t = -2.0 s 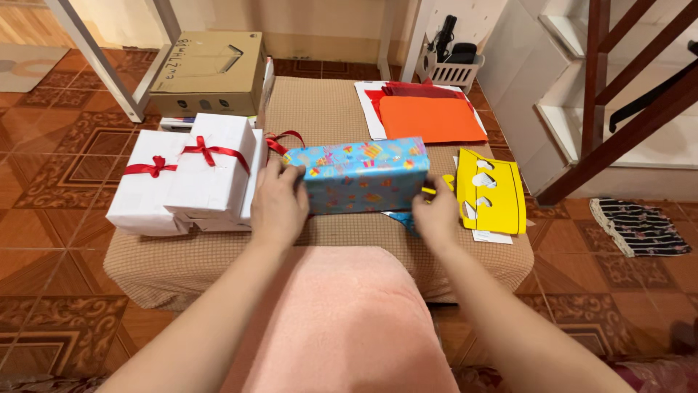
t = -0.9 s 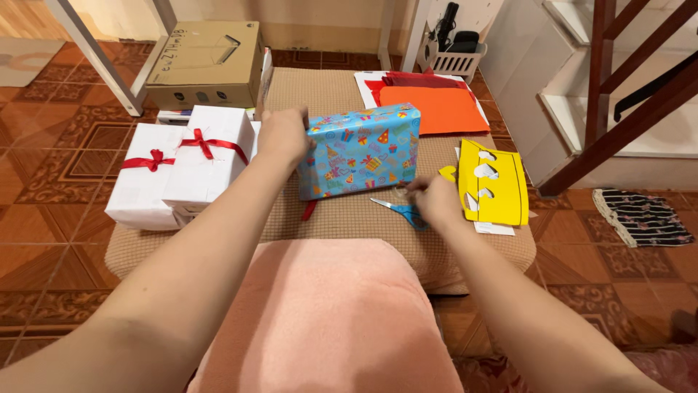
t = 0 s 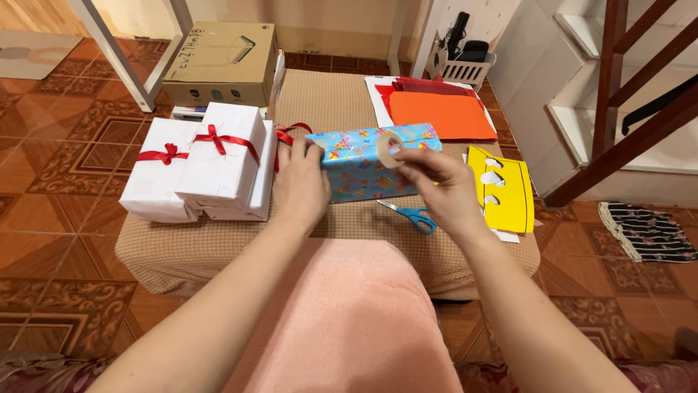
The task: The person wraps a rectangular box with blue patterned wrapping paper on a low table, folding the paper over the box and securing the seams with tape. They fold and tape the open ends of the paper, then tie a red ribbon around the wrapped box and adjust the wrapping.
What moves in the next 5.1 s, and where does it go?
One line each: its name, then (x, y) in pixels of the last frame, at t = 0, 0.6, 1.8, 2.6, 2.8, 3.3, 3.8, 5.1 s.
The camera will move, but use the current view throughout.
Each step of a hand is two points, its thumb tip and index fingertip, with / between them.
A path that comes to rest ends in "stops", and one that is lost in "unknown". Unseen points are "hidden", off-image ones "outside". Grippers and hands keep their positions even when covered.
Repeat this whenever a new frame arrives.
roll of clear tape: (390, 150) (373, 144) (364, 142) (361, 145) (362, 146) (363, 146) (363, 136) (365, 145)
left hand: (322, 175)/(321, 154) (339, 135)/(337, 117) (353, 127)/(357, 133) (352, 130)/(345, 139) (355, 129)/(346, 139) (359, 129)/(349, 139) (360, 148)/(358, 137) (356, 134)/(362, 144)
right hand: (404, 171)/(397, 158) (388, 150)/(381, 147) (377, 141)/(372, 146) (375, 147)/(366, 150) (373, 147)/(366, 150) (378, 146)/(369, 151) (375, 142)/(373, 149) (389, 143)/(371, 135)

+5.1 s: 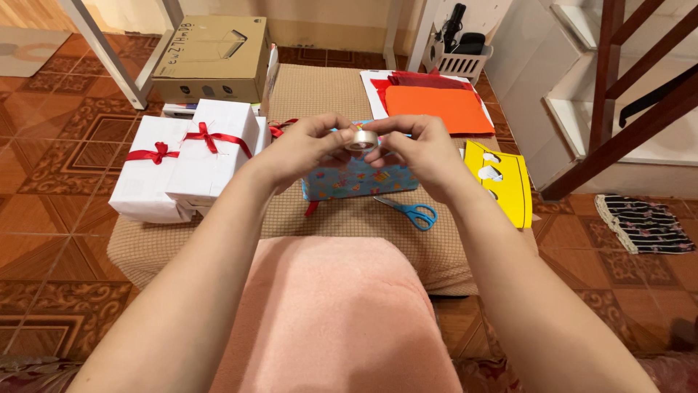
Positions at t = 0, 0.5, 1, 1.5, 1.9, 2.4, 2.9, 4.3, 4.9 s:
roll of clear tape: (361, 141) (365, 139) (365, 141) (363, 136) (363, 136) (348, 129) (359, 136) (365, 119) (345, 90)
left hand: (351, 129)/(358, 139) (360, 131)/(357, 130) (361, 132)/(356, 133) (362, 133)/(357, 128) (356, 127)/(352, 129) (361, 128)/(339, 126) (360, 130)/(351, 128) (342, 110)/(341, 112) (315, 87)/(313, 93)
right hand: (385, 138)/(367, 130) (374, 131)/(372, 132) (375, 132)/(366, 135) (369, 134)/(365, 136) (384, 135)/(373, 128) (371, 132)/(371, 135) (375, 131)/(379, 135) (367, 134)/(368, 104) (341, 101)/(336, 81)

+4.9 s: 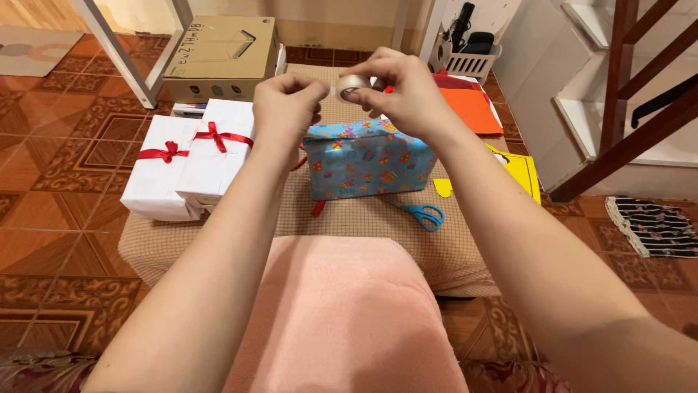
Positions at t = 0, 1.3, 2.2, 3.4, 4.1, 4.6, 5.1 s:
roll of clear tape: (353, 88) (335, 132) (334, 132) (350, 134) (338, 125) (334, 116) (328, 109)
left hand: (323, 85)/(321, 91) (298, 142)/(298, 149) (301, 152)/(304, 143) (314, 160)/(313, 143) (319, 142)/(318, 122) (326, 124)/(322, 122) (321, 116)/(322, 118)
right hand: (349, 99)/(344, 79) (338, 139)/(315, 140) (335, 140)/(311, 142) (347, 136)/(337, 121) (341, 127)/(337, 105) (396, 133)/(394, 124) (429, 220)/(427, 212)

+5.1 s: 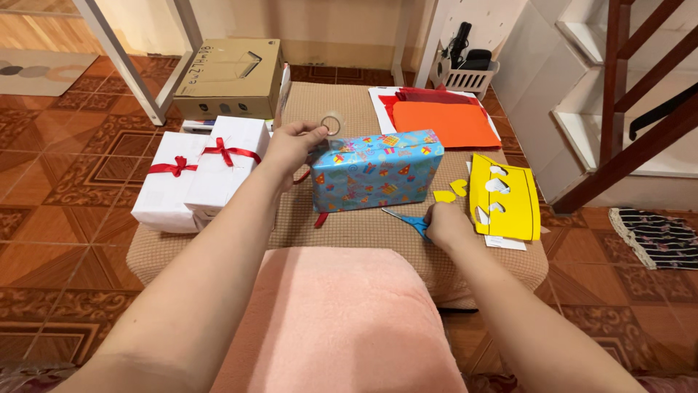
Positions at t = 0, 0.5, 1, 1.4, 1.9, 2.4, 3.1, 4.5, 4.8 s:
roll of clear tape: (330, 124) (336, 126) (340, 129) (340, 129) (341, 131) (332, 120) (341, 124) (397, 167) (423, 171)
blue-handled scissors: (412, 221) (374, 193) (344, 176) (342, 176) (336, 171) (395, 159) (435, 206) hidden (439, 210)
left hand: (323, 131)/(324, 133) (328, 131)/(329, 133) (334, 135)/(331, 136) (334, 135)/(332, 136) (334, 135)/(333, 140) (327, 124)/(327, 129) (331, 131)/(332, 131) (351, 192)/(351, 132) (347, 174)/(337, 127)
right hand: (429, 231)/(427, 223) (387, 207)/(394, 208) (347, 192)/(366, 198) (346, 192)/(360, 199) (336, 187)/(358, 183) (390, 176)/(408, 175) (443, 215)/(452, 210) (407, 167)/(404, 164) (435, 175)/(431, 173)

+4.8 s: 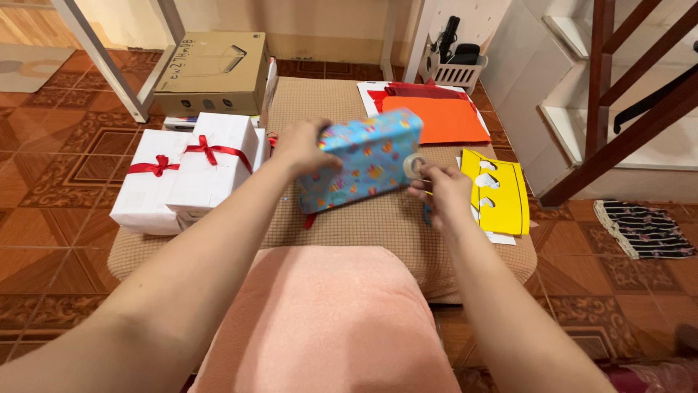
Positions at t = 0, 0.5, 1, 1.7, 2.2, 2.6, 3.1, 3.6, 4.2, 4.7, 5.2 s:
box in blue patterned wrapping paper: (361, 162) (346, 143) (366, 167) (351, 183) (351, 192) (351, 187) (354, 182) (354, 186) (359, 175) (362, 172) (355, 169)
roll of clear tape: (416, 166) (427, 175) (423, 169) stops
left hand: (338, 169)/(328, 122) (319, 152)/(305, 147) (344, 175)/(344, 186) (322, 189)/(325, 197) (312, 234)/(319, 222) (311, 237)/(311, 222) (321, 232)/(313, 221) (324, 237)/(308, 223) (323, 224)/(313, 211) (326, 225)/(319, 211) (316, 218)/(335, 188)
right hand: (427, 170)/(423, 167) (432, 170)/(432, 171) (396, 166)/(384, 172) (368, 179)/(389, 153) (347, 211)/(355, 182) (350, 206)/(357, 179) (349, 204)/(357, 176) (349, 207)/(356, 178) (390, 238)/(377, 187) (385, 231)/(382, 196) (358, 198)/(352, 170)

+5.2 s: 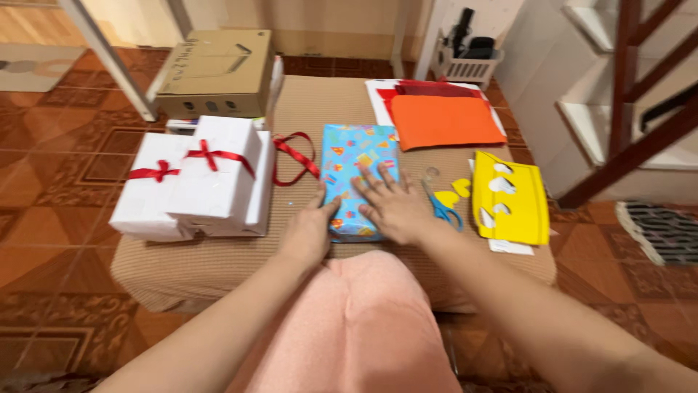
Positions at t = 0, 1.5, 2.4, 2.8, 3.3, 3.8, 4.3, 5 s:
box in blue patterned wrapping paper: (360, 181) (363, 182) (367, 166) (368, 173) (371, 165) (371, 168) (371, 169) (371, 162)
left hand: (317, 231)/(339, 199) (343, 180)/(320, 147) (342, 219)/(329, 166) (340, 207)/(326, 163) (335, 177)/(329, 142) (361, 202)/(340, 165) (363, 200)/(345, 169) (358, 196)/(337, 151)
right hand: (363, 210)/(357, 180) (399, 176)/(403, 171) (398, 221)/(402, 173) (414, 225)/(406, 169) (410, 180)/(409, 153) (388, 198)/(402, 169) (375, 199)/(399, 172) (379, 195)/(413, 149)

